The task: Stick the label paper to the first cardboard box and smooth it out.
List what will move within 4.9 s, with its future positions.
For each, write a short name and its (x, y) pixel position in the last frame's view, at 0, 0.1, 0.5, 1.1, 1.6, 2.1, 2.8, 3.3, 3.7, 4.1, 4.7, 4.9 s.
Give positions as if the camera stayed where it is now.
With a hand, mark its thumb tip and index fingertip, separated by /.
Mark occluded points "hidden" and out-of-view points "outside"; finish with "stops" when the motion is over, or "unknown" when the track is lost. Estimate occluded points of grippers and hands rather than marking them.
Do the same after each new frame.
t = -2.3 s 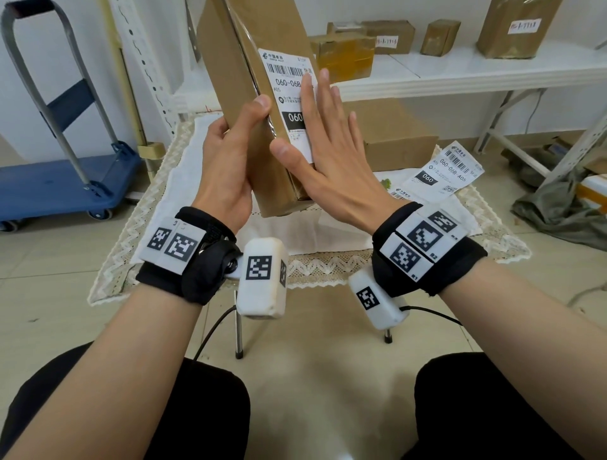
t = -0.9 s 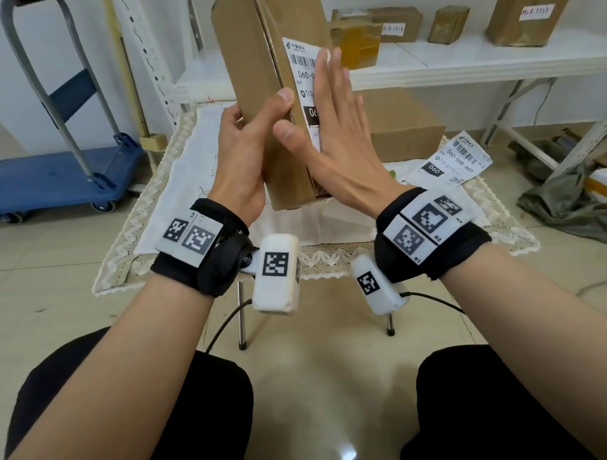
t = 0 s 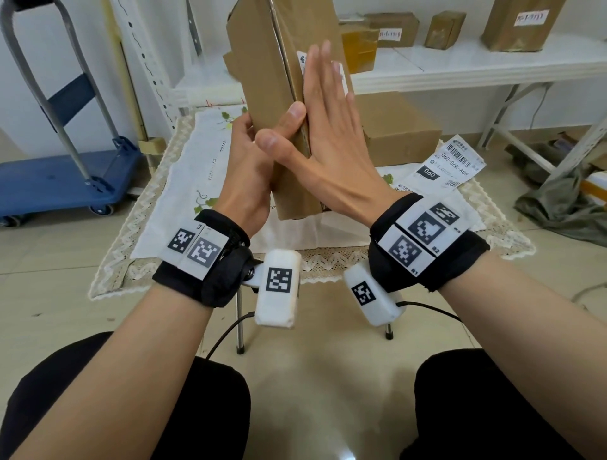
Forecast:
tall cardboard box with shipping label: (285, 95) (286, 94) (301, 97) (331, 115) (334, 113) (330, 107) (299, 99) (274, 91) (282, 95) (280, 99) (274, 111) (279, 105)
left hand: (308, 109)/(284, 115) (309, 109)/(284, 115) (317, 118)/(290, 117) (332, 124)/(311, 113) (338, 129)/(310, 113) (314, 118)/(299, 111) (290, 101)/(283, 104) (267, 90)/(269, 99) (269, 97)/(279, 103) (276, 97)/(268, 106) (279, 105)/(272, 114) (270, 100)/(261, 111)
right hand: (263, 132)/(317, 53) (263, 132)/(318, 53) (269, 125)/(324, 46) (293, 80)/(353, 11) (343, 40)/outside (352, 62)/(400, 17) (316, 105)/(359, 49) (320, 100)/(360, 47) (325, 105)/(365, 59) (308, 129)/(341, 75) (290, 142)/(318, 84) (320, 127)/(349, 81)

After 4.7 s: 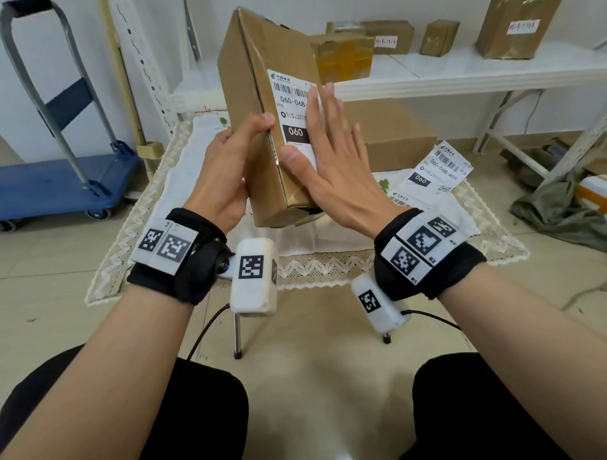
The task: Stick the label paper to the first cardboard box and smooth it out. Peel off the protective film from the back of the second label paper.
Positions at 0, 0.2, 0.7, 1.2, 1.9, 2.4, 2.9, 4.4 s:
tall cardboard box with shipping label: (271, 119) (276, 112) (282, 113) (317, 127) (307, 122) (294, 119) (253, 114) (239, 139)
left hand: (276, 113)/(269, 121) (268, 108)/(259, 118) (275, 111)/(272, 120) (305, 133)/(299, 132) (282, 127)/(284, 131) (272, 121)/(274, 129) (226, 104)/(249, 113) (223, 133)/(229, 143)
right hand: (288, 149)/(315, 92) (317, 134)/(345, 89) (313, 133)/(343, 89) (338, 83)/(380, 35) (333, 108)/(371, 62) (321, 115)/(366, 72) (308, 127)/(319, 113) (262, 132)/(267, 148)

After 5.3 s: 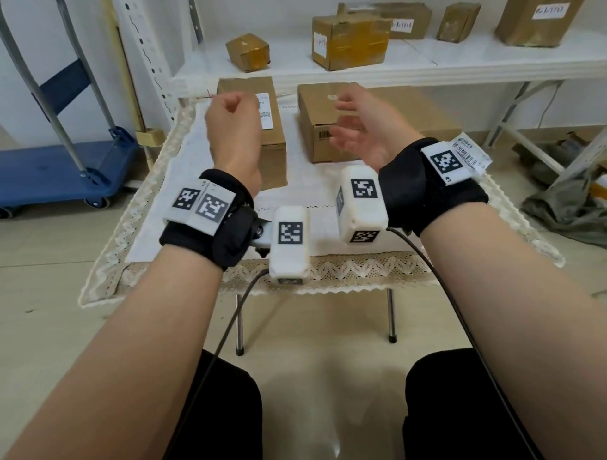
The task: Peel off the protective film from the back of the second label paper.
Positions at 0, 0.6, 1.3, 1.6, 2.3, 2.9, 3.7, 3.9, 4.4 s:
small taped cardboard box: (322, 121) (356, 112) (361, 134) (358, 151) (352, 151) stops
strip of shipping labels on white backing: (469, 155) (469, 155) (469, 155) (469, 155) (469, 155) (430, 224) (421, 220) (419, 218) (421, 213)
left hand: (255, 105)/(257, 99) (336, 113)/(329, 120) (331, 116)/(329, 132) (332, 133)/(318, 150) (312, 146)/(311, 148) (398, 220)/(388, 207) (398, 209)/(394, 182) (394, 204)/(391, 179) (398, 197)/(391, 179)
right hand: (337, 100)/(333, 108) (365, 101)/(371, 106) (373, 115)/(374, 123) (374, 136)/(370, 143) (406, 164)/(402, 169) (424, 191)/(419, 192) (402, 199)/(400, 196) (401, 196)/(398, 191) (402, 192)/(402, 177)

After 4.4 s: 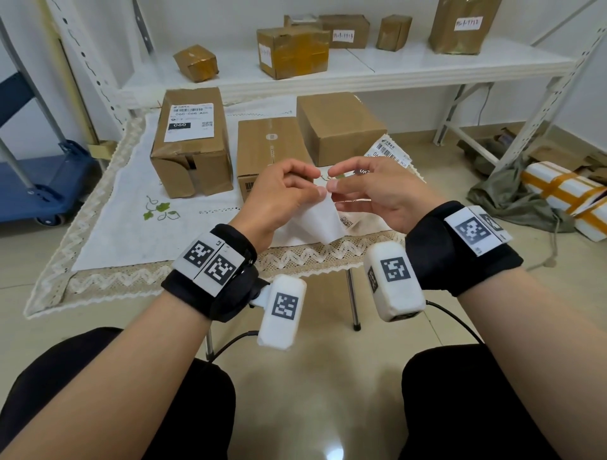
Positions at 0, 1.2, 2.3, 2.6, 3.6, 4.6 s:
strip of shipping labels on white backing: (325, 201) (328, 195) (328, 179) (329, 178) (324, 173) (314, 170)
left hand: (326, 191)/(319, 175) (319, 184)/(315, 172) (336, 184)/(319, 194) (333, 185)/(312, 192) (318, 172)/(298, 176) (324, 170)/(309, 165)
right hand: (329, 186)/(329, 174) (337, 177)/(335, 163) (326, 173)/(327, 177) (332, 175)/(332, 177) (335, 167)/(336, 170) (318, 154)/(316, 164)

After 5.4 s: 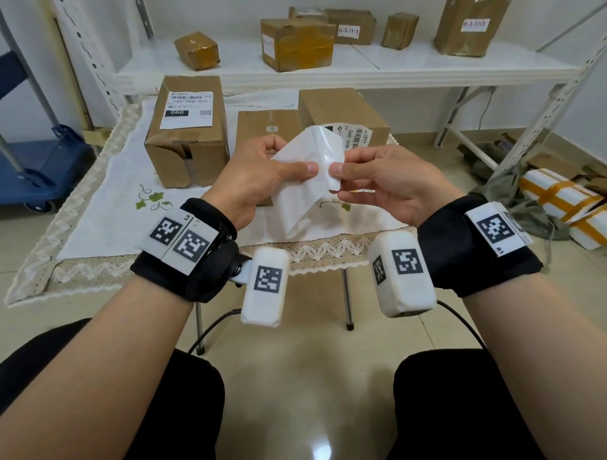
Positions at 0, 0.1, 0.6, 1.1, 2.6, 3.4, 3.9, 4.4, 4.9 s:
strip of shipping labels on white backing: (315, 165) (315, 165) (316, 171) (320, 170) (327, 170) (325, 181) (324, 181) (323, 177) (321, 176)
left hand: (319, 168)/(298, 158) (317, 170)/(299, 155) (308, 181)/(310, 167) (314, 188)/(316, 175) (318, 176)/(307, 184) (332, 177)/(305, 188) (327, 176)/(310, 179) (322, 169)/(306, 174) (326, 185)/(300, 176)
right hand: (328, 171)/(332, 168) (331, 172)/(332, 165) (339, 177)/(351, 163) (337, 169)/(351, 160) (351, 159)/(358, 156) (323, 168)/(322, 170) (330, 162)/(333, 161) (334, 155)/(339, 157) (332, 156)/(331, 163)

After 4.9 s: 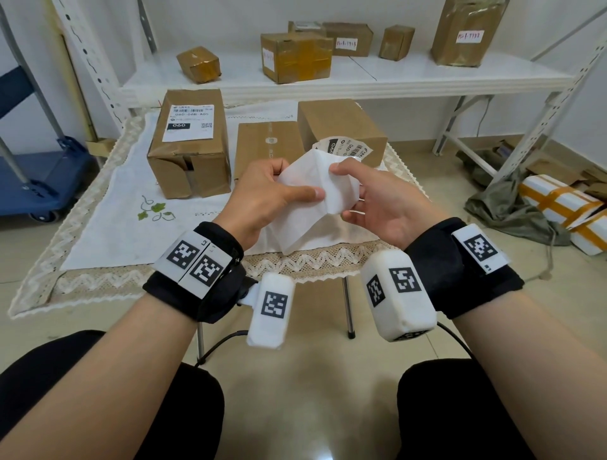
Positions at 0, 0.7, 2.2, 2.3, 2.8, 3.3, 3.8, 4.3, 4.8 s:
left hand: (323, 195)/(298, 186) (325, 193)/(303, 175) (314, 199)/(302, 185) (314, 199)/(301, 184) (315, 201)/(304, 185) (314, 200)/(302, 186) (312, 201)/(300, 187) (329, 175)/(303, 181) (319, 179)/(294, 194)
right hand: (329, 167)/(329, 173) (325, 189)/(329, 173) (341, 181)/(349, 164) (343, 179)/(351, 162) (350, 169)/(362, 155) (361, 163)/(377, 152) (371, 160)/(390, 152) (341, 167)/(343, 164) (352, 160)/(358, 161)

